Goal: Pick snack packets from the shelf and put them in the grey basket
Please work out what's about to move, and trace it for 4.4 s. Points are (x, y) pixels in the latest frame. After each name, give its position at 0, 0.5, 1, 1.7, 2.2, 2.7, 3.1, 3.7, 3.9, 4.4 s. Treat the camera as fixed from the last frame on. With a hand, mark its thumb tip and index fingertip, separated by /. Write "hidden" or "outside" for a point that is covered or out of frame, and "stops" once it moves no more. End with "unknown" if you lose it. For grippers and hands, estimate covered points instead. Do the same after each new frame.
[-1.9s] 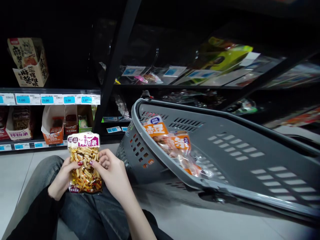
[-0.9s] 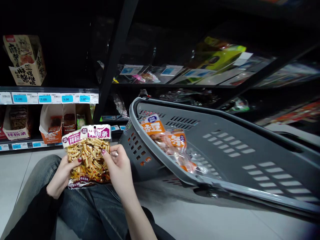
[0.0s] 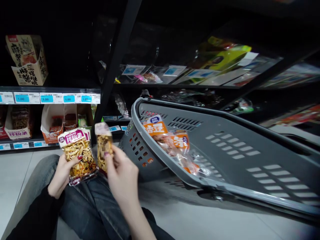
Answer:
stack of purple-and-white noodle snack packets: (78, 157) (74, 157) (73, 157) (72, 155) (74, 156) (79, 160) (77, 160) (86, 164) (86, 164) (79, 163)
left hand: (82, 156)/(79, 149) (81, 157)/(79, 148) (80, 157)/(78, 148) (81, 157)/(80, 150) (81, 158)/(79, 150) (73, 161)/(73, 148) (72, 159)/(74, 153) (87, 163)/(85, 154) (87, 161)/(86, 155) (80, 154)/(82, 149)
right hand: (109, 154)/(105, 145) (103, 152)/(104, 150) (102, 152)/(104, 150) (109, 157)/(113, 157) (112, 157)/(115, 158) (143, 151)/(149, 149) (103, 155)/(103, 155) (99, 157)/(101, 160) (93, 160)/(98, 158) (109, 151)/(110, 152)

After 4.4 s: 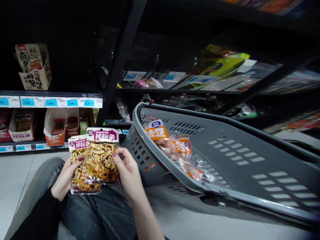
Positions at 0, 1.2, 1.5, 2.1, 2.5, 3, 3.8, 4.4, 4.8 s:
stack of purple-and-white noodle snack packets: (82, 167) (81, 163) (82, 163) (82, 163) (82, 163) (82, 163) (78, 165) (87, 171) (84, 166)
left hand: (83, 157)/(84, 153) (81, 157)/(81, 152) (81, 158)/(81, 153) (80, 158)/(81, 153) (80, 158)/(80, 153) (79, 158)/(80, 154) (72, 158)/(79, 151) (83, 164)/(80, 161) (86, 160)/(85, 157)
right hand: (112, 154)/(112, 156) (120, 161)/(118, 165) (125, 164)/(124, 170) (130, 154)/(133, 159) (135, 155)/(137, 154) (134, 157)/(130, 163) (123, 156)/(121, 160) (105, 155)/(101, 158) (90, 164)/(98, 160)

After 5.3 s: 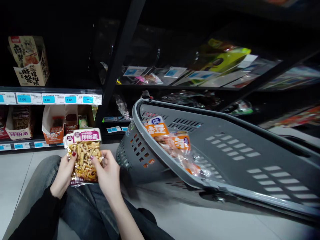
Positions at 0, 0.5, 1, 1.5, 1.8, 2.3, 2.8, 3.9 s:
stack of purple-and-white noodle snack packets: (83, 157) (76, 160) (82, 160) (81, 161) (81, 161) (81, 161) (75, 156) (86, 164)
left hand: (79, 152)/(80, 152) (80, 152)/(81, 152) (81, 154)/(81, 153) (84, 158)/(80, 153) (84, 159)/(80, 154) (83, 156)/(81, 153) (66, 148)/(77, 147) (83, 156)/(84, 157)
right hand: (93, 156)/(95, 157) (111, 156)/(117, 156) (123, 156)/(116, 153) (124, 160)/(121, 169) (123, 158)/(121, 168) (124, 158)/(123, 167) (141, 154)/(136, 156) (94, 160)/(98, 161)

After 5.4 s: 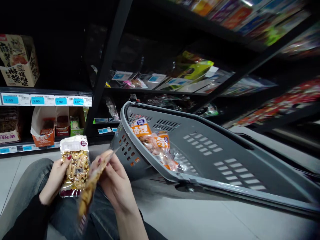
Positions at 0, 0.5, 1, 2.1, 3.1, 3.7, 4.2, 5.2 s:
left hand: (72, 157)/(72, 164) (72, 157)/(73, 163) (73, 157)/(73, 162) (65, 154)/(70, 155) (72, 158)/(72, 164) (72, 157)/(75, 161) (76, 163)/(78, 158) (77, 163)/(77, 158)
right hand: (106, 159)/(102, 163) (104, 160)/(102, 176) (103, 156)/(104, 174) (97, 153)/(94, 160) (83, 160)/(88, 160) (106, 154)/(102, 153) (110, 155)/(107, 158) (115, 150)/(106, 165)

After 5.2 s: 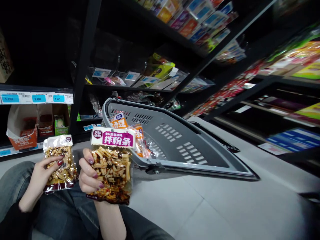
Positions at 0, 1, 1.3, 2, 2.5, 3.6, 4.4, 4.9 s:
stack of purple-and-white noodle snack packets: (60, 164) (60, 164) (58, 164) (69, 162) (66, 165) (52, 165) (59, 166) (60, 166)
purple-and-white noodle snack packet: hidden hidden hidden hidden hidden (76, 166) (155, 116) (121, 129)
left hand: (61, 162)/(61, 157) (60, 160)/(45, 143) (58, 161)/(56, 151) (56, 160)/(55, 152) (57, 160)/(55, 151) (54, 157)/(50, 146) (57, 160)/(51, 148) (56, 159)/(52, 147)
right hand: (95, 145)/(88, 160) (69, 154)/(73, 155) (66, 155)/(71, 154) (86, 146)/(90, 148) (78, 150)/(82, 148) (82, 157)/(78, 149) (153, 109)/(151, 110) (125, 133)/(131, 136)

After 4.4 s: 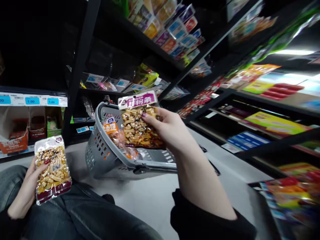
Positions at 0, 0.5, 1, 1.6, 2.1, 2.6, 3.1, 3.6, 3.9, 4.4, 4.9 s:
purple-and-white noodle snack packet: (142, 121) (113, 132) (112, 135) (112, 135) (112, 135) (112, 135) (112, 135) (112, 135) hidden hidden hidden
purple-and-white noodle snack packet: hidden hidden hidden (60, 164) (74, 150) (72, 156) (108, 157) (129, 124) (113, 131) (112, 137) (112, 137)
left hand: (49, 163)/(44, 151) (49, 162)/(45, 150) (54, 164)/(49, 152) (45, 157)/(48, 151) (48, 159)/(44, 148) (50, 160)/(46, 150) (50, 160)/(46, 149) (52, 162)/(47, 152) (51, 162)/(47, 151) (51, 162)/(47, 149) (48, 159)/(46, 150)
right hand: (140, 115)/(139, 116) (116, 136)/(121, 139) (59, 168)/(67, 159) (70, 155)/(73, 160) (83, 148)/(84, 152) (85, 150)/(86, 154) (90, 150)/(87, 158) (142, 121)/(143, 125) (114, 136)/(115, 134) (64, 163)/(72, 162) (75, 154)/(77, 156)

